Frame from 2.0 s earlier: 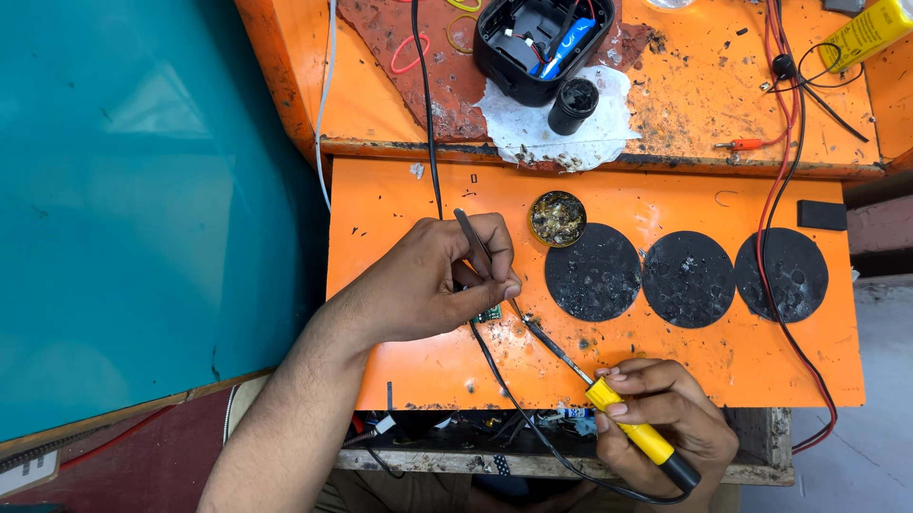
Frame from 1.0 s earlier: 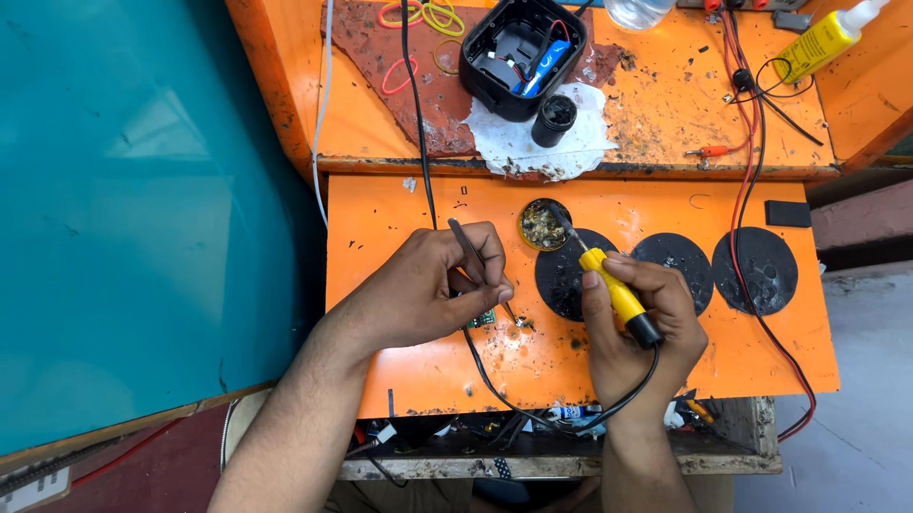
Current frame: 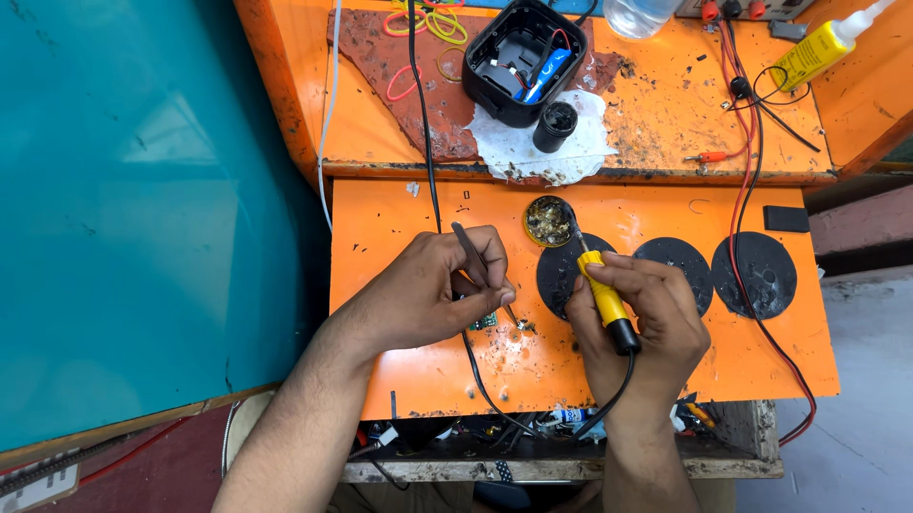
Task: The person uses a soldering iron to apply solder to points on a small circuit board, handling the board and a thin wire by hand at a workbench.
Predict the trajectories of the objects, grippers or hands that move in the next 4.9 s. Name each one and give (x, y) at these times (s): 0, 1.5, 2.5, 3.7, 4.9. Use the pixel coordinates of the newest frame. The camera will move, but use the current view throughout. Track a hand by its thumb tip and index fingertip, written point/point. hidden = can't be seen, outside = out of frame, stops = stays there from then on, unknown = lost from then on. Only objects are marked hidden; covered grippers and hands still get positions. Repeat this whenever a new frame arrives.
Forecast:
yellow soldering iron: (596, 276) (618, 394) (601, 404) stops
right hand: (581, 281)/(596, 268) (614, 392)/(626, 383) (591, 403)/(603, 402) (586, 414)/(598, 413) (586, 412)/(598, 411)

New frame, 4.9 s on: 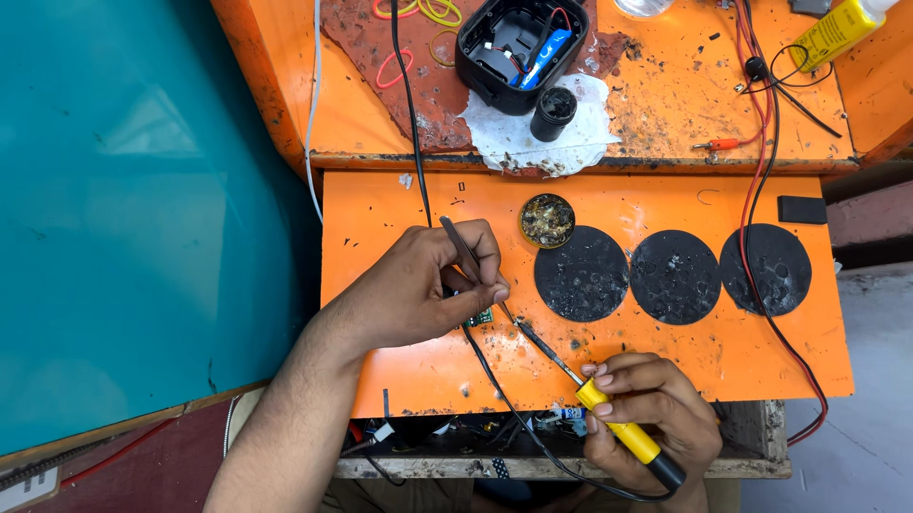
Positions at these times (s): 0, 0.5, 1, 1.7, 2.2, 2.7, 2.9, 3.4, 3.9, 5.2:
yellow soldering iron: (601, 403) (612, 415) (616, 402) (621, 396) (614, 401) (611, 400) (611, 400) (628, 327) (594, 288) (601, 420)
left hand: (507, 295)/(480, 288) (508, 283)/(485, 278) (517, 290)/(494, 284) stops
right hand: (587, 409)/(599, 408) (604, 411)/(616, 414) (604, 400)/(615, 401) (606, 395)/(620, 394) (601, 400)/(617, 400) (599, 398)/(615, 400) (598, 399)/(616, 402) (618, 334)/(636, 327) (584, 288)/(600, 282) (573, 415)/(610, 416)

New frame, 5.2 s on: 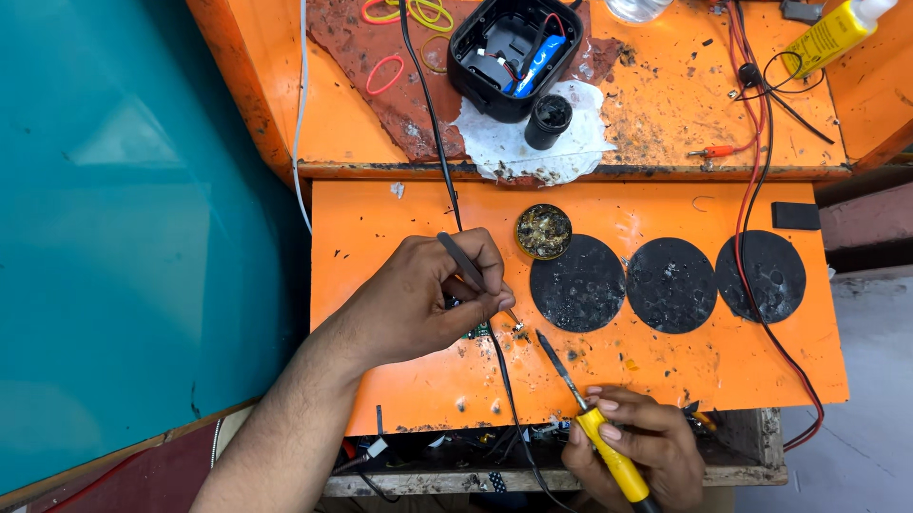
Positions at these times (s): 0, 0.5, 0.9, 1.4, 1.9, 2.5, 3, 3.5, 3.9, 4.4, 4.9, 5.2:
right hand: (569, 426)/(607, 427) (562, 420)/(596, 419) stops

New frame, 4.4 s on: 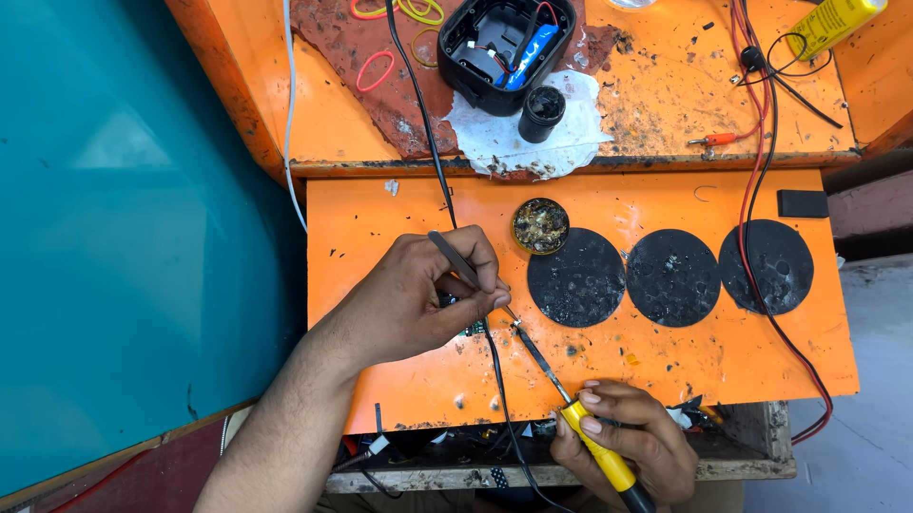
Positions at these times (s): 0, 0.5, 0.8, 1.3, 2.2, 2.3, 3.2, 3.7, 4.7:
yellow soldering iron: (581, 422) (581, 422) (584, 420) (580, 423) (661, 437) (685, 453) (856, 426) (816, 408) (795, 403)
metal tweezers: (472, 275) (471, 276) (470, 276) (471, 275) (392, 239) (352, 227) (471, 320) (464, 353) (447, 228)
right hand: (557, 419)/(590, 417) (559, 419)/(589, 417) (558, 421)/(592, 415) (559, 418)/(589, 418) (651, 449)/(685, 435) (686, 482)/(708, 453) (850, 453)/(860, 421) (813, 436)/(834, 414) (787, 431)/(805, 410)

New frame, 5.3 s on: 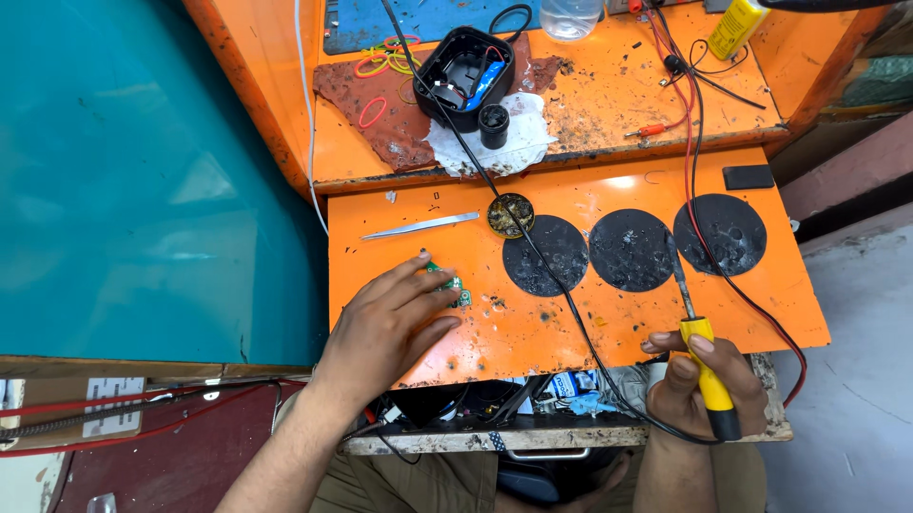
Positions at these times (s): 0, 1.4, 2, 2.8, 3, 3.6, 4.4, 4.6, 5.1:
yellow soldering iron: (699, 339) (579, 358) (586, 138) (558, 131) (558, 146) (575, 189) (578, 198) (586, 188) (587, 172)
small green circuit board: (448, 286) (457, 355) (511, 163) (510, 167) (513, 182) (498, 206) (503, 213) (509, 213) (527, 203)
left hand: (453, 325)/(450, 296) (468, 394)/(473, 373) (501, 160)/(501, 145) (491, 164)/(502, 156) (494, 179)/(503, 168) (502, 220)/(505, 203) (503, 229)/(503, 215) (503, 230)/(503, 214) (517, 219)/(516, 197)
right hand: (685, 357)/(705, 341) (554, 372)/(566, 364) (524, 196)/(565, 145) (524, 175)/(550, 139) (523, 185)/(551, 158) (531, 209)/(556, 203) (533, 220)/(563, 209) (534, 219)/(570, 202) (541, 205)/(577, 185)

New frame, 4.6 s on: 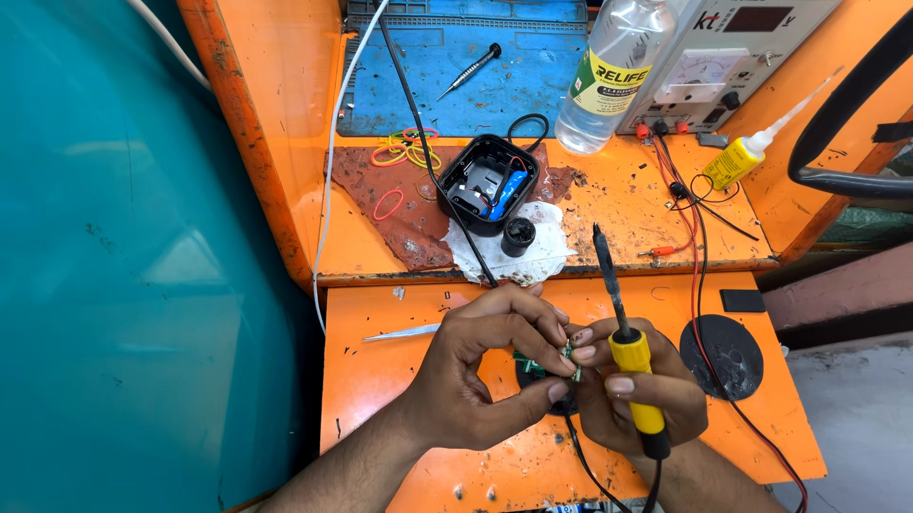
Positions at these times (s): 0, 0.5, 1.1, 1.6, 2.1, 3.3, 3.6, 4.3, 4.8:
yellow soldering iron: (631, 351) (630, 333) (645, 339) (619, 370) (612, 368) (656, 295) (652, 310) (659, 317) (650, 315)
small green circuit board: (546, 363) (564, 353) (514, 301) (493, 286) (493, 290) (553, 330) (554, 351) (576, 369) (551, 370)
left hand: (552, 395)/(553, 378) (560, 376)/(564, 360) (523, 314)/(525, 289) (501, 295)/(500, 275) (502, 301)/(502, 276) (542, 334)/(544, 315) (558, 363)/(557, 338) (567, 382)/(560, 378) (562, 380)/(565, 358)
right hand: (571, 370)/(619, 368) (579, 357)/(623, 349) (657, 396)/(662, 341) (635, 378)/(630, 346) (623, 374)/(621, 342) (583, 339)/(612, 314) (578, 351)/(613, 340) (584, 361)/(619, 357) (580, 359)/(610, 345)

